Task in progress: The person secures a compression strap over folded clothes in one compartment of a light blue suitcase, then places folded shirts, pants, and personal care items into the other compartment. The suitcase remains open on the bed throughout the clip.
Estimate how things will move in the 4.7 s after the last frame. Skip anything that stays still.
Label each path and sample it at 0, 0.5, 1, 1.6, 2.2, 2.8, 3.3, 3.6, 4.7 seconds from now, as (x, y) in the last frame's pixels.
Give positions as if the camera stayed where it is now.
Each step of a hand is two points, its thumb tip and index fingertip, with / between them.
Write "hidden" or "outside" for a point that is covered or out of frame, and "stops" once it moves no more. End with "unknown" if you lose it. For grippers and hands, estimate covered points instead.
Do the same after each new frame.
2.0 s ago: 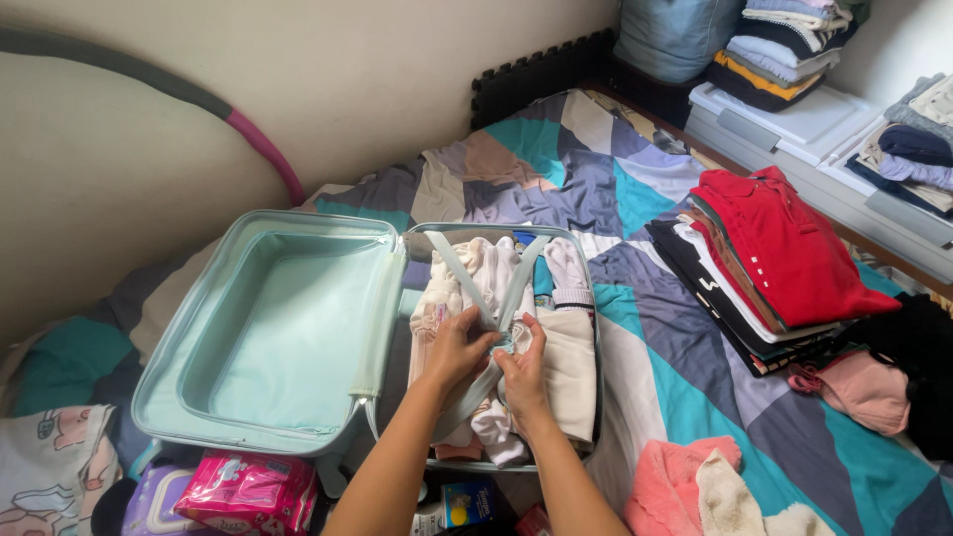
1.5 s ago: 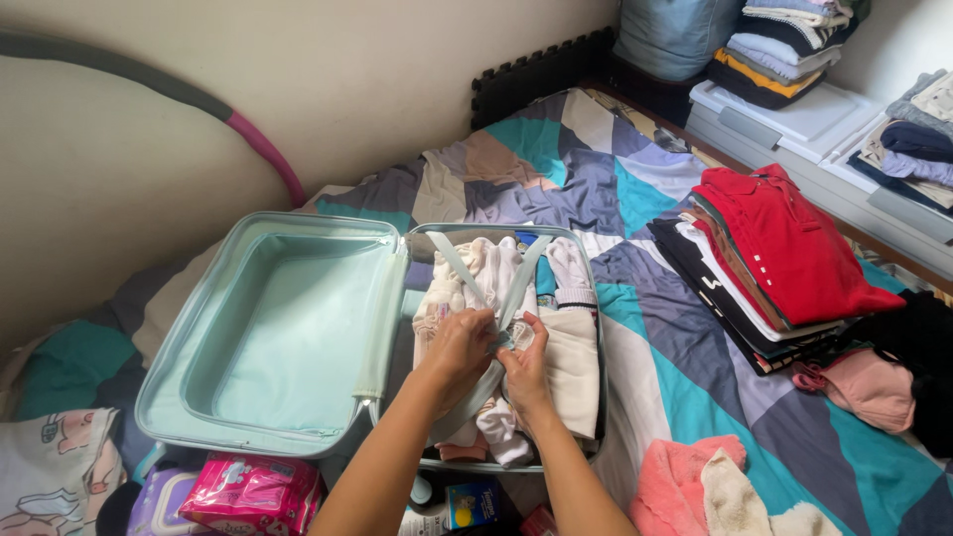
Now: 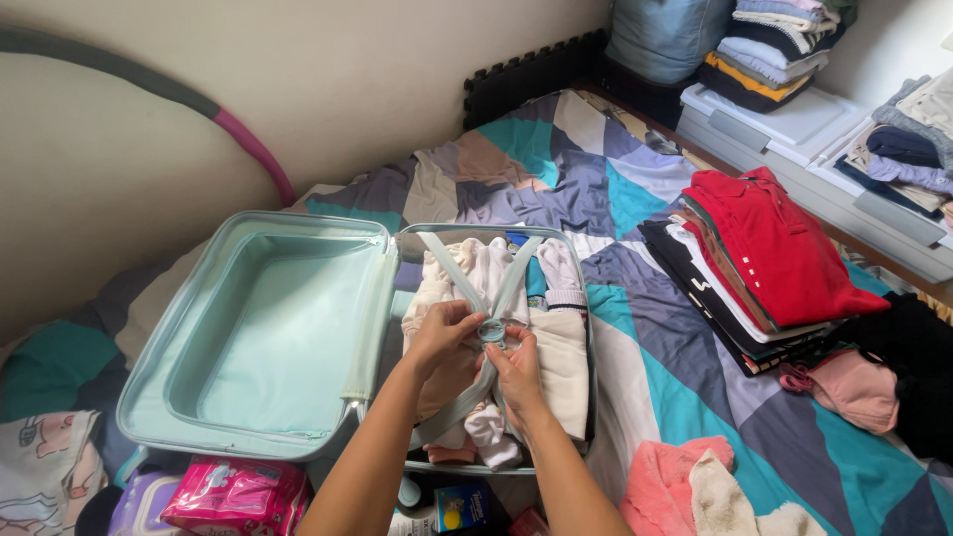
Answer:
compression strap with buckle: (491, 331) (485, 321) (491, 322) (489, 329) (485, 320) (483, 353) (480, 322) (486, 324) (468, 325)
left hand: (481, 318)/(484, 321) (472, 293)/(471, 301) (473, 290)/(475, 295) (477, 304)/(477, 313) (479, 298)/(475, 294) (477, 357)/(482, 353) (469, 303)/(475, 305) (476, 314)/(480, 314) (468, 325)/(464, 332)
right hand: (488, 346)/(502, 331) (485, 350)/(494, 347) (505, 333)/(497, 322) (510, 319)/(514, 321) (491, 341)/(502, 338) (501, 351)/(506, 346) (493, 350)/(499, 347) (494, 340)/(499, 336) (488, 336)/(489, 320)

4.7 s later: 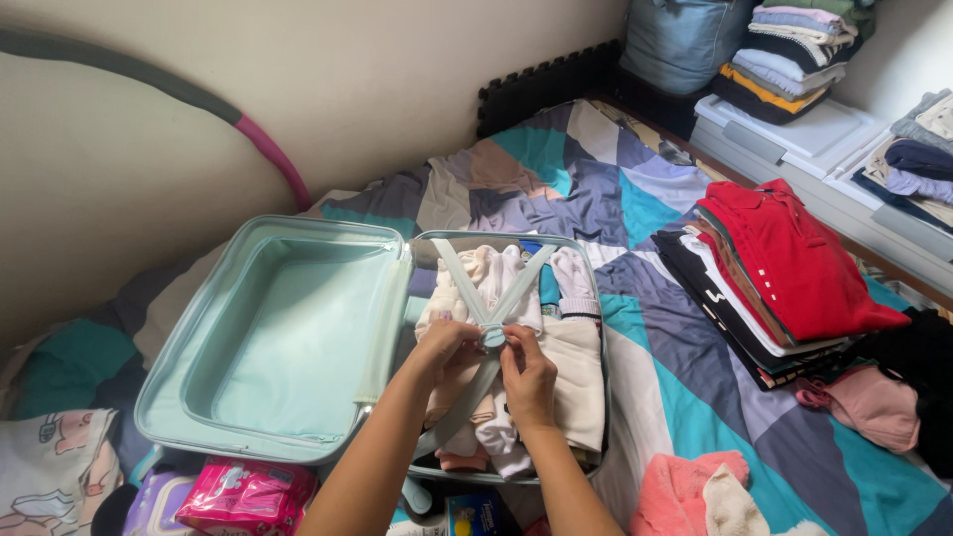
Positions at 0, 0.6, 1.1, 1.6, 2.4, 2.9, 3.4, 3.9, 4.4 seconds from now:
light blue suitcase: (383, 348) (383, 348) (383, 348) (383, 348) (383, 357) (382, 355) (397, 340) (401, 329) (416, 333)
compression strap with buckle: (493, 337) (495, 328) (491, 336) (487, 332) (492, 290) stops
pink plastic packet: (247, 497) (247, 497) (247, 497) (247, 497) (247, 497) (247, 497) (247, 497) (247, 497) outside
left hand: (484, 335)/(480, 342) (481, 332)/(496, 335) (483, 338)/(480, 335) (478, 331)/(483, 335) (495, 384)/(486, 344) (475, 424)/(462, 385) (485, 402)/(474, 364) (506, 371)/(486, 336) (338, 507)/(327, 491)
right hand: (506, 347)/(508, 331) (499, 345)/(495, 333) (498, 350)/(494, 339) (524, 337)/(524, 327) (492, 379)/(485, 331) (516, 426)/(535, 386) (540, 381)/(545, 347) (547, 346)/(550, 314) (413, 417)/(413, 409)

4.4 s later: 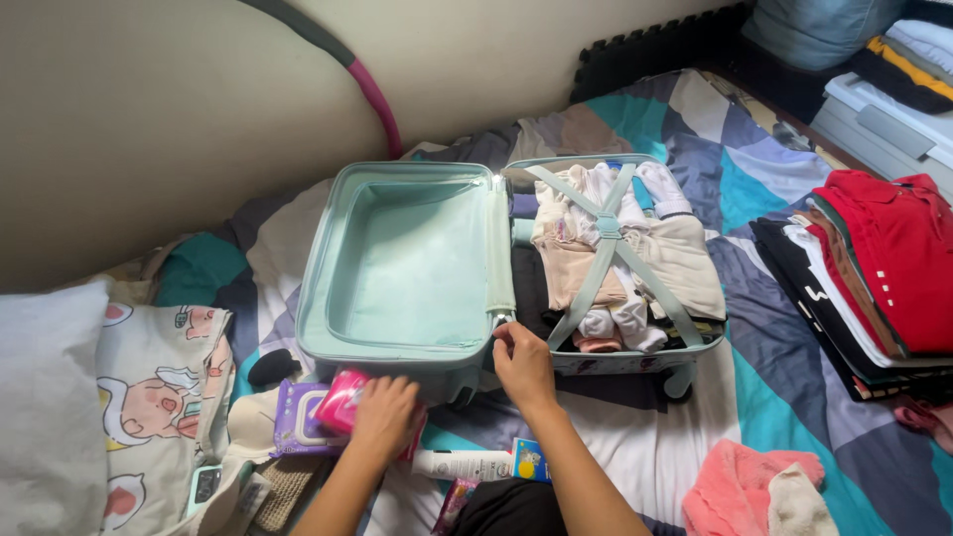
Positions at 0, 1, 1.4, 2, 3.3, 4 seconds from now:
light blue suitcase: (503, 271) (508, 266) (531, 255) (544, 258) stops
pink plastic packet: (357, 408) (334, 506) stops
left hand: (425, 406)/(416, 391) (334, 348)/(316, 326) (397, 343)/(369, 328) (434, 381)/(410, 367) (426, 345)/(412, 313) (409, 345)/(371, 329)
right hand: (500, 338)/(500, 332) (505, 344)/(514, 316) (573, 323)/(569, 297) (578, 326)/(580, 292) (577, 199)/(575, 203) (561, 311)/(618, 306)

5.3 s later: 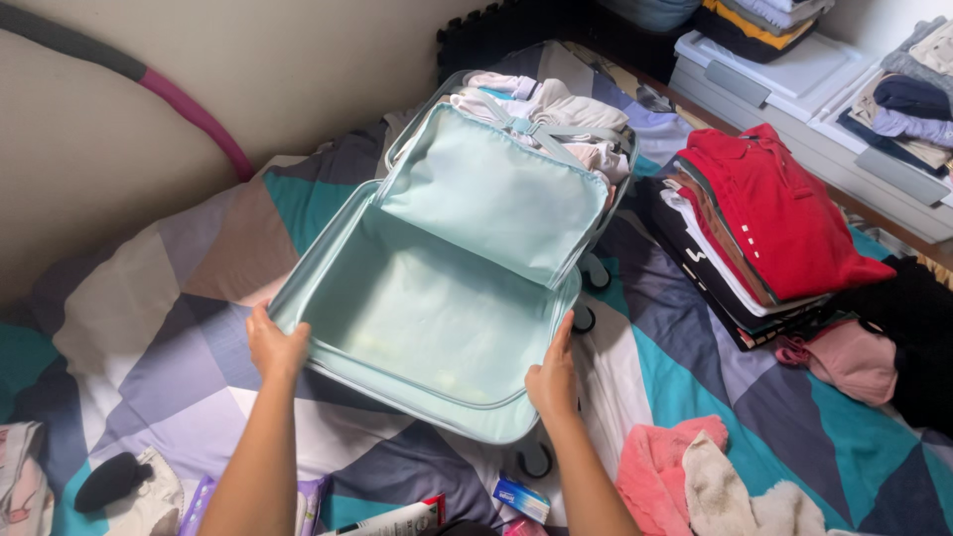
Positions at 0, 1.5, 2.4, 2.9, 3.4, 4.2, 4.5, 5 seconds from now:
light blue suitcase: (469, 253) (493, 255) (509, 294) (515, 286) (513, 289) (507, 254) (508, 256) (510, 262)
red polo shirt: (774, 211) (774, 211) (774, 211) (774, 211) (774, 211) (788, 186) (772, 195) (751, 278)
stack of folded shirts: (737, 261) (737, 261) (737, 261) (737, 261) (737, 261) (733, 240) (722, 242) (700, 311)
left hand: (304, 324)/(262, 300) (395, 216)/(372, 209) (521, 448)/(496, 464) (519, 448)/(496, 466) (520, 459)/(507, 463) (608, 430)/(551, 330) (604, 428)/(548, 328) (602, 426)/(551, 327)
right hand: (543, 366)/(579, 311) (570, 214)/(598, 192) (554, 431)/(574, 441) (563, 442)/(573, 452) (570, 432)/(577, 431) (768, 287)/(763, 301) (735, 299)/(726, 300) (671, 385)/(682, 387)

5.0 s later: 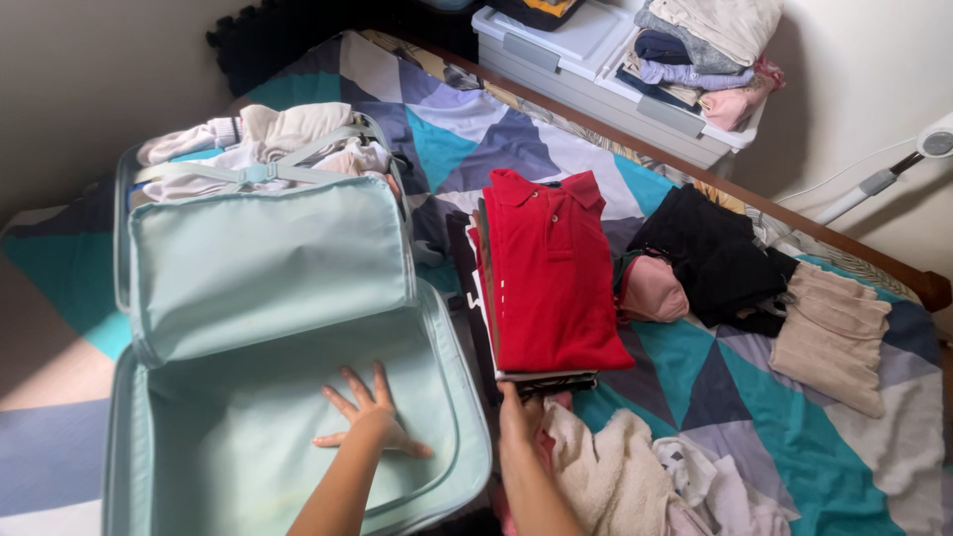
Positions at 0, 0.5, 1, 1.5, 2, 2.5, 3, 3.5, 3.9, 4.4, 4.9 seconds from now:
red polo shirt: (551, 271) (564, 265) (461, 393) outside (280, 521) (294, 468) (288, 479) (296, 472) (288, 466) (297, 442) (269, 477)
left hand: (433, 458)/(374, 365) (412, 432)/(384, 389) (394, 392)/(459, 375) (177, 493)/(273, 442) (192, 482)/(239, 443) (256, 510)/(261, 521) (264, 525)/(231, 512) (286, 523)/(274, 504) (288, 478)/(259, 477) (254, 471)/(233, 472) (265, 463)/(184, 487)
right hand: (504, 384)/(517, 381) (574, 356)/(565, 316) (402, 487)/(406, 483) outside outside (363, 502)/(363, 463) (336, 520)/(331, 496) (324, 504)/(346, 498) (306, 534)/(277, 511) (301, 482)/(297, 416) (284, 455)/(298, 430)

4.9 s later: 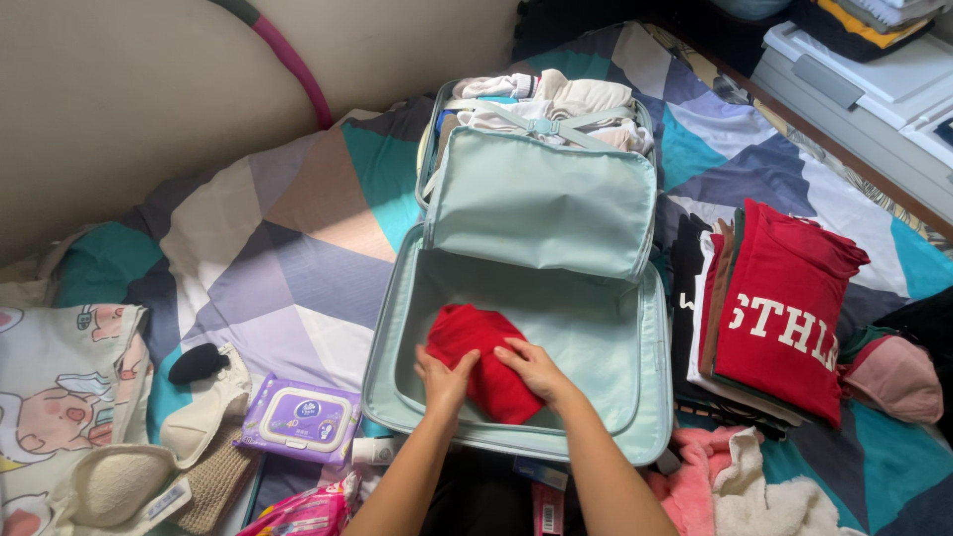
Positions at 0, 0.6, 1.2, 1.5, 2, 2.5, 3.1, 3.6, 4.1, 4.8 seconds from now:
red polo shirt: (484, 360) (456, 368) (473, 339) (492, 332) (460, 323) (461, 322) (456, 320) (456, 321) (463, 323) (468, 317)
left hand: (478, 350)/(415, 342) (445, 354)/(398, 342) (395, 301)/(444, 283) (467, 316)/(461, 319) (431, 281)/(418, 276) (465, 301)/(424, 272) (498, 299)/(491, 262) (492, 291)/(489, 281) (517, 304)/(516, 273) (517, 408)/(499, 397)
right hand: (494, 351)/(499, 339) (447, 372)/(461, 352) (480, 392)/(454, 359) (494, 406)/(481, 372) (495, 404)/(479, 399) (434, 399)/(421, 393) (435, 400)/(429, 399) (531, 344)/(528, 325) (567, 336)/(561, 318) (763, 337)/(772, 327)

